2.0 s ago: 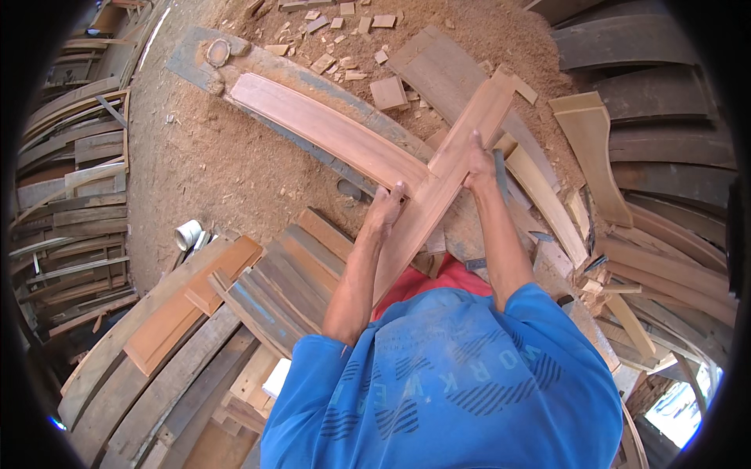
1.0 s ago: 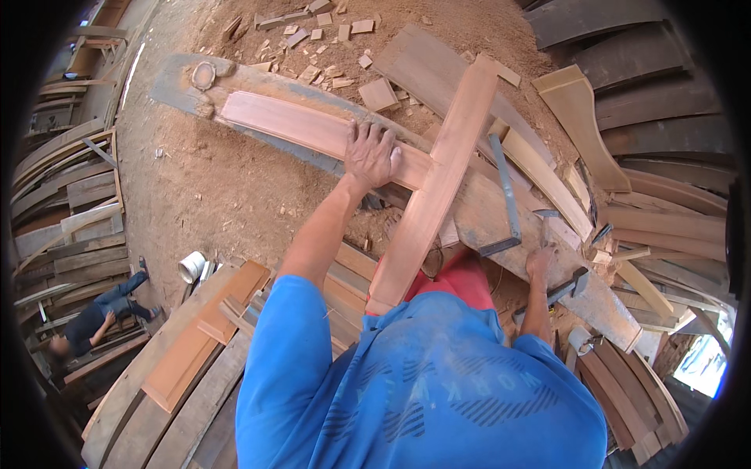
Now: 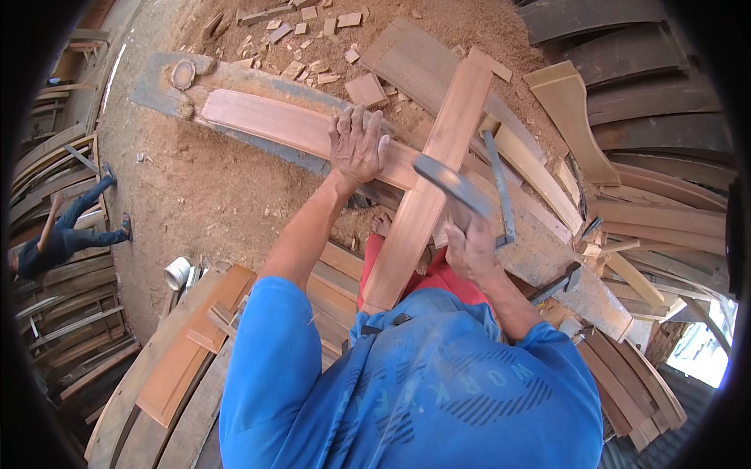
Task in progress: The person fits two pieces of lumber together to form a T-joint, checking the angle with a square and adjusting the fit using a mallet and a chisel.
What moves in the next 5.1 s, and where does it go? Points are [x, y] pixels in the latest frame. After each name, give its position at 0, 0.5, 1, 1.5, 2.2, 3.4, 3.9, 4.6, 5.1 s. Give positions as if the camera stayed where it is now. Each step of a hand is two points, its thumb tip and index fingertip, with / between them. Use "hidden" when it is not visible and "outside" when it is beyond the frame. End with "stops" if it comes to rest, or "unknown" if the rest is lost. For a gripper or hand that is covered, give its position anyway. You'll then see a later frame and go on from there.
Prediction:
small hammer with wooden handle: [458, 205] [480, 196] [451, 215] [465, 218] [440, 178] [446, 186] [494, 214] hidden hidden
left hand: [386, 138]/[378, 112] [392, 144]/[386, 128] [422, 167]/[414, 144] [385, 144]/[386, 120] [387, 135]/[385, 102] [383, 140]/[380, 106] [402, 156]/[388, 111] [394, 162]/[354, 157] [340, 140]/[333, 153]
right hand: [440, 222]/[454, 208] [458, 217]/[473, 217] [436, 237]/[449, 240] [454, 240]/[465, 232] [446, 222]/[462, 216] [451, 224]/[465, 218] [497, 246]/[510, 234] [460, 113]/[457, 121] [459, 109]/[456, 127]

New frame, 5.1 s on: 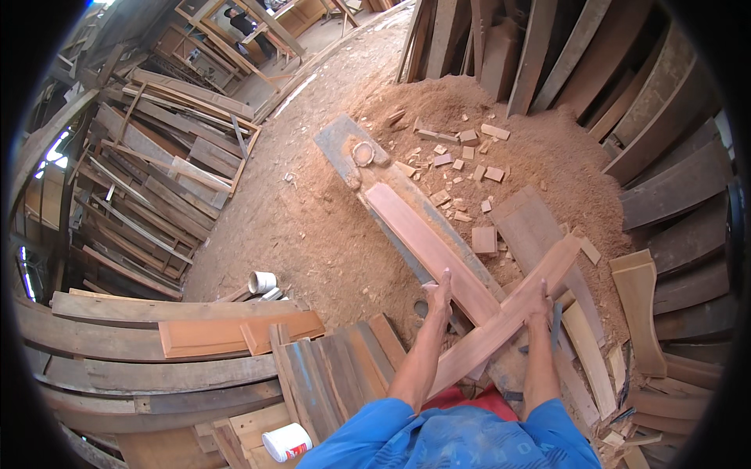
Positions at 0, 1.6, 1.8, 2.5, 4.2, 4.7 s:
T-shaped wooden assembly: [483, 308] [335, 416] [293, 417] [269, 438] [444, 273] [445, 309]
left hand: [448, 269]/[439, 276] [205, 389]/[198, 364] [207, 402]/[179, 365] [188, 433]/[152, 409] [335, 232]/[357, 204] [383, 255]/[406, 248]
right hand: [545, 278]/[540, 292] [561, 453]/[575, 368] outside/[568, 415] outside/[544, 460] [459, 341]/[460, 320] [436, 361]/[440, 354]

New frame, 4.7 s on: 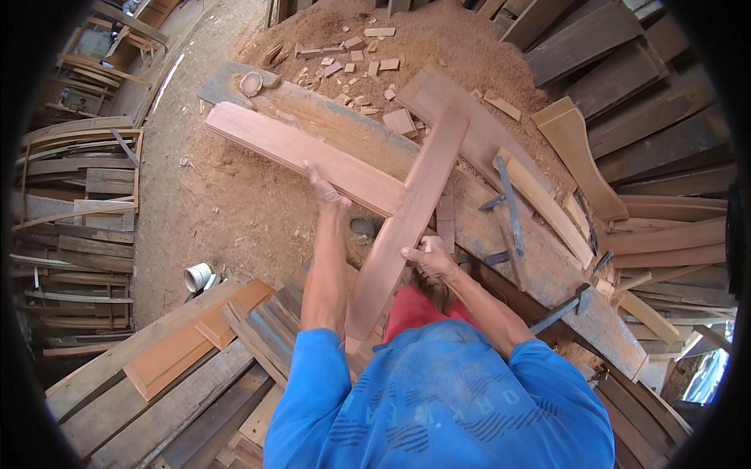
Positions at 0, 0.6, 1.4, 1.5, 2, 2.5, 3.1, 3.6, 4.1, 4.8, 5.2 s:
T-shaped wooden assembly: [387, 195] [395, 179] [404, 175] [409, 174] [404, 179] [399, 174] [398, 172] [398, 179] [400, 182] [391, 160] [399, 180]
metal try square: [512, 211] [512, 211] [512, 211] [513, 205] [505, 205] [553, 220] [366, 176] [349, 183] [352, 179] [364, 141] [398, 103]
left hand: [303, 163]/[323, 152] [332, 151]/[348, 159] [409, 185]/[401, 153] [411, 185]/[405, 155] [403, 188]/[399, 161] [408, 184]/[404, 158] [397, 218]/[395, 208] [378, 220]/[376, 224] [381, 215]/[381, 219] [399, 180]/[398, 176] [395, 191]/[372, 195]
right hand: [402, 251]/[402, 245] [406, 232]/[408, 231] [463, 221]/[467, 223] [500, 223]/[505, 223] [507, 220]/[511, 214] [542, 199]/[543, 199] [430, 155]/[432, 156] [445, 177]/[454, 169] [444, 179]/[452, 168] [398, 169]/[391, 171] [400, 137]/[417, 134]

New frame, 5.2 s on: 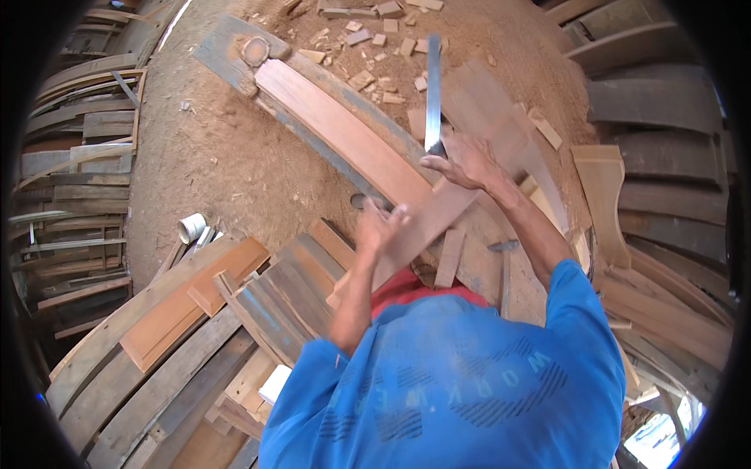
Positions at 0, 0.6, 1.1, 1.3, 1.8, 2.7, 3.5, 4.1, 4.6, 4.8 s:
T-shaped wooden assembly: [413, 193] [420, 204] [420, 205] [420, 206] [421, 208] [424, 199] [418, 197] [403, 192] [414, 191] [417, 191]
metal try square: [433, 111] [440, 138] [425, 143] [416, 149] [411, 153] [544, 231] [539, 278] stops
dark wooden mallet: [547, 347] [547, 347] [547, 347] [547, 347] [547, 347] [547, 347] [547, 347] [533, 345] [468, 284] [457, 272]
left hand: [406, 209]/[380, 204] [424, 220]/[398, 214] [426, 227]/[397, 211] [436, 248]/[396, 214] [438, 249]/[400, 213] [428, 209]/[438, 186] [426, 198]/[430, 181] [416, 194]/[418, 179] [427, 192]/[431, 175] [429, 194]/[432, 176]
right hand: [426, 160]/[447, 155] [457, 187]/[466, 175] [461, 184]/[460, 178] [460, 186]/[457, 180] [454, 193]/[447, 184] [516, 259]/[519, 253] [529, 316]/[542, 317] [527, 339]/[524, 341] [458, 270]/[453, 274] [447, 254]/[441, 258]

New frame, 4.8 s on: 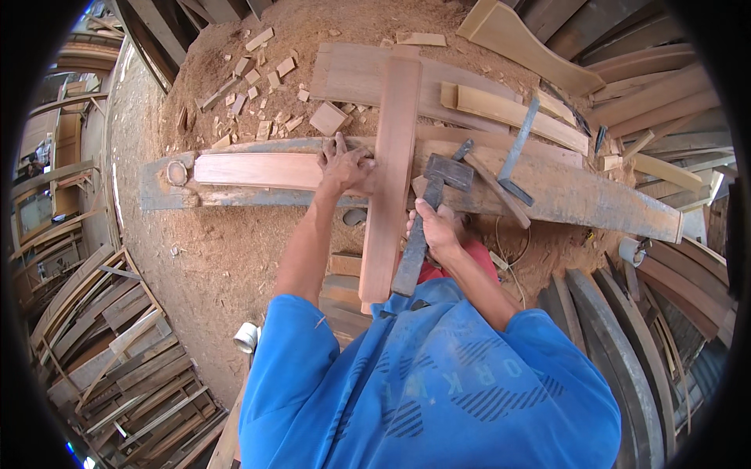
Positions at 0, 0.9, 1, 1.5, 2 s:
dark wooden mallet: [429, 205] [430, 210] [439, 227] [465, 231] [447, 229]
left hand: [372, 167]/[366, 153] [373, 167]/[368, 152] [372, 167]/[367, 152] [408, 188]/[407, 158] [375, 169]/[363, 144]
right hand: [417, 199]/[415, 206] [419, 211]/[419, 218] [431, 223]/[429, 231] [465, 223]/[460, 231] [445, 218]/[440, 228]

